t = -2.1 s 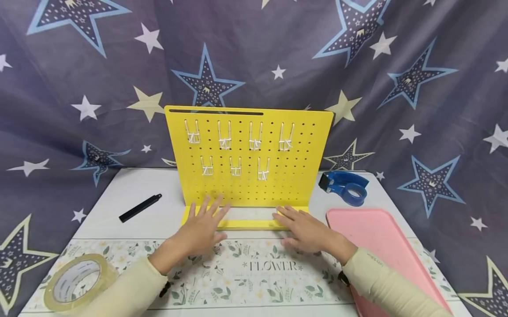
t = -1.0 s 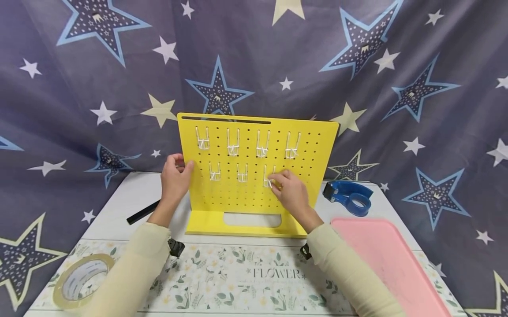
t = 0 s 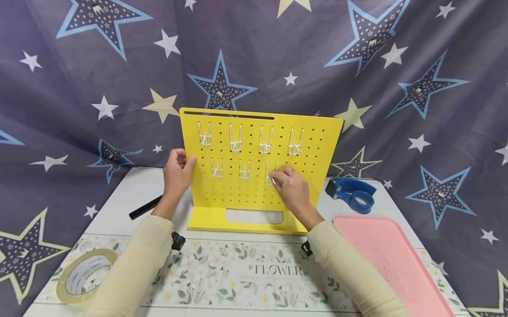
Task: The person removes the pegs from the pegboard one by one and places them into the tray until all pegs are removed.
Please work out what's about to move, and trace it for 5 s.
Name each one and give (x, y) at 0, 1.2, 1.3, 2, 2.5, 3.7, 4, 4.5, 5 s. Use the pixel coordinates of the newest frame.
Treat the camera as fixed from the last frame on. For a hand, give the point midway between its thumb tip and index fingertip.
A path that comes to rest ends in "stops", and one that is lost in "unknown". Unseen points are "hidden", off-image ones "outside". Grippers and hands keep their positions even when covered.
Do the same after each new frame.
white wire peg hook: (271, 175) (313, 194) (319, 198) (345, 227) (348, 232) stops
right hand: (266, 176) (308, 197) (314, 200) (339, 224) (341, 229) (350, 211) (340, 202) (298, 187) (267, 177)

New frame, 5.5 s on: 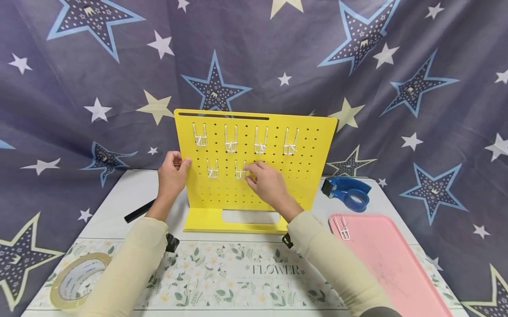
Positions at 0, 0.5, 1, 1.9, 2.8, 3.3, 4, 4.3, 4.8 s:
white wire peg hook: (240, 171) (239, 171) (239, 171) (249, 174) (309, 187) (347, 194) (362, 219) (359, 228) (359, 229)
right hand: (240, 173) (236, 172) (236, 172) (245, 174) (304, 188) (343, 193) (357, 218) (354, 225) (353, 227)

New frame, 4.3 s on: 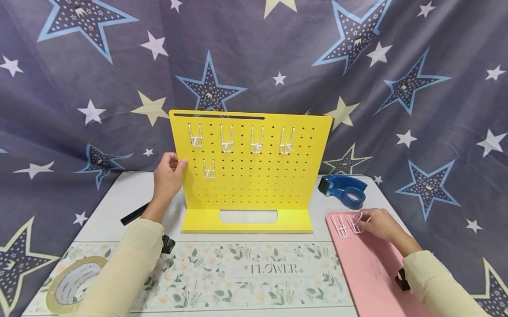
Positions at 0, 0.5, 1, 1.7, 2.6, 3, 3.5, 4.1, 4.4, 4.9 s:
right hand: (350, 222) (349, 224) (355, 219) (343, 197) (276, 188) (245, 181) (209, 173) stops

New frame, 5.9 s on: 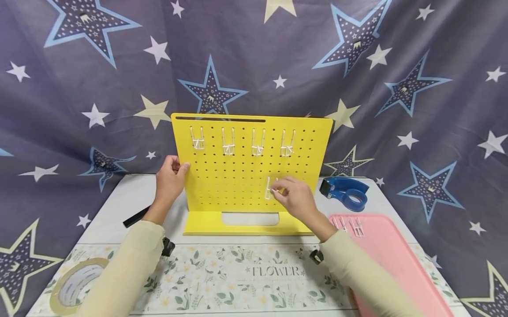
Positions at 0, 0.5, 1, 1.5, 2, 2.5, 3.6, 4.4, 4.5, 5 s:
white wire peg hook: (271, 189) (313, 194) (345, 199) (370, 206) (373, 223) stops
right hand: (267, 190) (308, 194) (341, 197) (364, 204) (366, 219) (364, 225) (368, 197) (310, 164) (304, 160) (284, 149)

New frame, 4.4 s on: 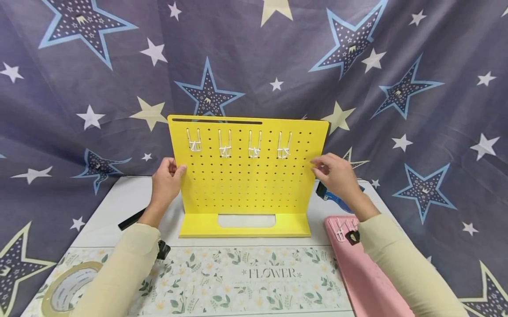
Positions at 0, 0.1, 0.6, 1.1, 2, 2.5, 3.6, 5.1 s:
white wire peg hook: (283, 149) (283, 149) (283, 149) (283, 149) (284, 149) (308, 169) (343, 241) (348, 259)
right hand: (307, 166) (300, 162) (281, 151) (278, 149) (280, 150) (303, 171) (340, 240) (344, 255)

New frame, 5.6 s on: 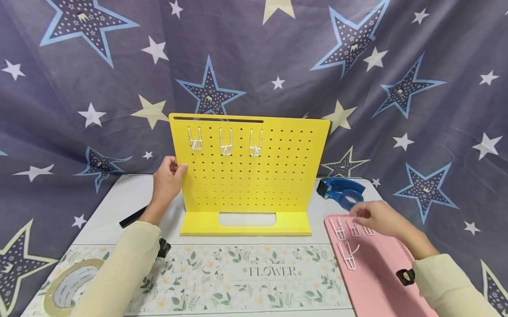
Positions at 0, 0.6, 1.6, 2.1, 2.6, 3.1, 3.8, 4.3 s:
white wire peg hook: (256, 146) (256, 146) (256, 146) (255, 147) (255, 146) (258, 147) (299, 164) (336, 181)
right hand: (345, 218) (317, 180) (255, 149) (251, 148) (250, 147) (254, 149) (294, 165) (331, 183)

